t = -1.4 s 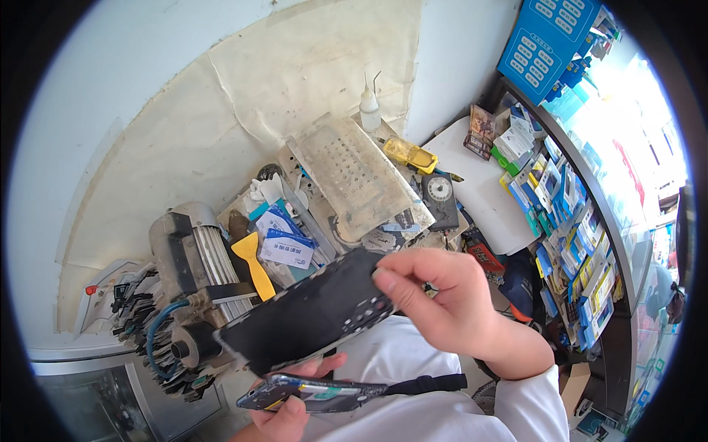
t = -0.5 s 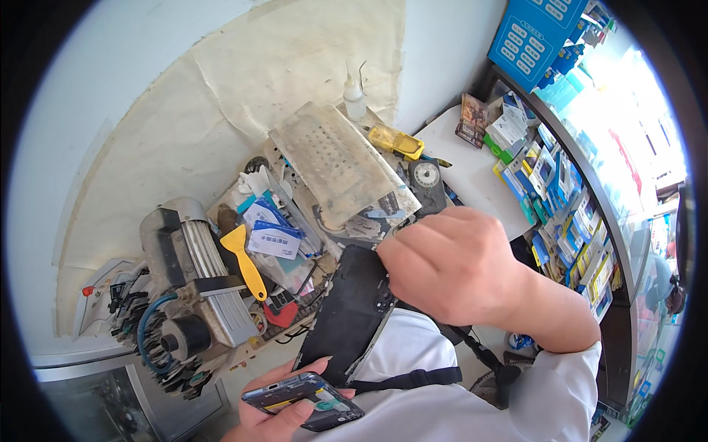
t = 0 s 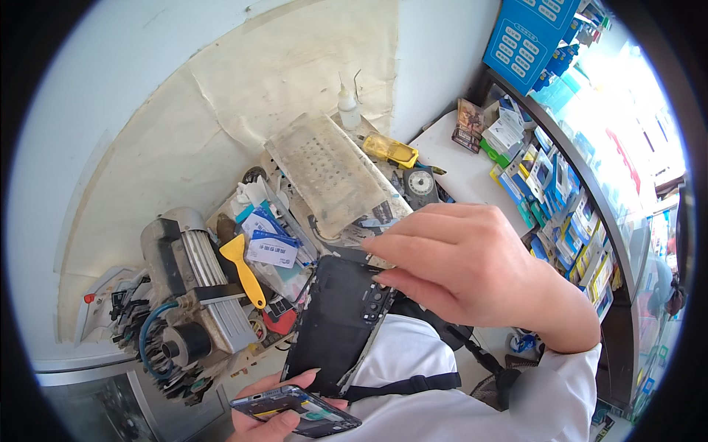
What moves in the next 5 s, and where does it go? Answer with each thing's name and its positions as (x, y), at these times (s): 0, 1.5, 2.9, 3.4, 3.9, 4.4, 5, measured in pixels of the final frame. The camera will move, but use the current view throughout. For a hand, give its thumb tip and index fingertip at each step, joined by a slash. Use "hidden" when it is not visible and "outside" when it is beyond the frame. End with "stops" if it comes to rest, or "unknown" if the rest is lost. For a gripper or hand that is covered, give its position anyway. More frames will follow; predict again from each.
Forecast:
black phone back cover: (337, 325) (330, 322) (300, 319) (313, 318) (293, 310) (244, 249) (270, 237)
opened smartphone with exposed battery: (297, 411) (294, 411) (284, 405) (303, 406) (286, 402) (273, 330) (281, 332)
left hand: (295, 414)/(302, 372) (299, 415)/(304, 377) (262, 405)/(263, 371) (309, 404)/(307, 369) (268, 401)/(267, 365) (238, 314)/(238, 289) (242, 322)/(246, 298)
right hand: (400, 271)/(387, 250) (396, 284)/(380, 264) (399, 239)/(393, 227) (374, 276)/(355, 253) (408, 203)/(394, 187) outside (453, 173)/(450, 151)

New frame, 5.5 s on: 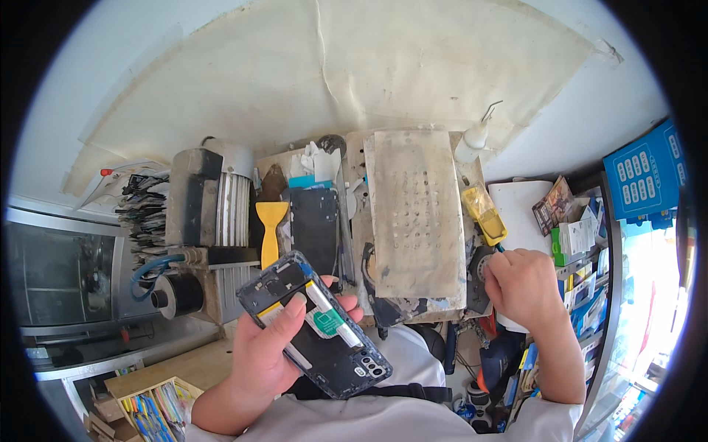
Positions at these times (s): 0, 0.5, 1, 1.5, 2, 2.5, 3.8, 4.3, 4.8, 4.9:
opened smartphone with exposed battery: (314, 325) (314, 326) (335, 230) (375, 219) (395, 214) (401, 214) (420, 214) stops
yellow glue tube with needle tip: (483, 214) (483, 214) (476, 208) (538, 249) (527, 270) (531, 302) (318, 394) (330, 392) (328, 384) (330, 383)
left hand: (295, 297)/(325, 274) (294, 303)/(326, 279) (360, 176)/(342, 150) (404, 176)/(362, 118) (425, 176)/(375, 119) (403, 187)/(362, 114) (297, 327)/(322, 327) (301, 340)/(321, 336) (299, 323)/(319, 328) (297, 325)/(323, 324)
right hand: (493, 274)/(501, 274) (490, 271)/(505, 276) (471, 226)/(484, 198) (538, 277)/(528, 228) (528, 304)/(521, 251) (532, 336)/(523, 281) (302, 406)/(326, 371) (320, 395)/(347, 375) (320, 391)/(346, 370) (322, 391)/(349, 369)

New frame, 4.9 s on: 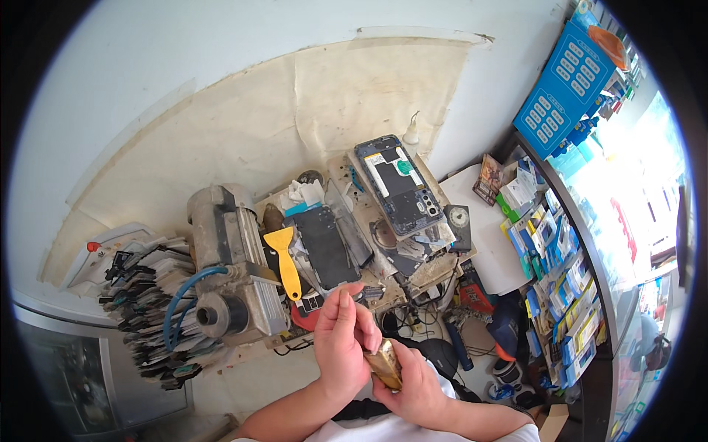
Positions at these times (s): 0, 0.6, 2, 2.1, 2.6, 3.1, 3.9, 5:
yellow glue tube with needle tip: (384, 364) (375, 364) (388, 360) (386, 362) (389, 365) (499, 332) (461, 154) (451, 145)
left hand: (343, 299)/(363, 290) (335, 304)/(349, 297) (346, 306)/(359, 286) (344, 305)/(357, 289) (333, 306)/(349, 288) (363, 347)/(360, 329) (446, 235)/(400, 179) unknown
right hand: (378, 383)/(394, 341) (369, 375)/(384, 340) (379, 384)/(386, 337) (377, 385)/(385, 338) (377, 386)/(391, 342) (489, 360)/(492, 313) (457, 164)/(435, 134) (456, 164)/(430, 141)

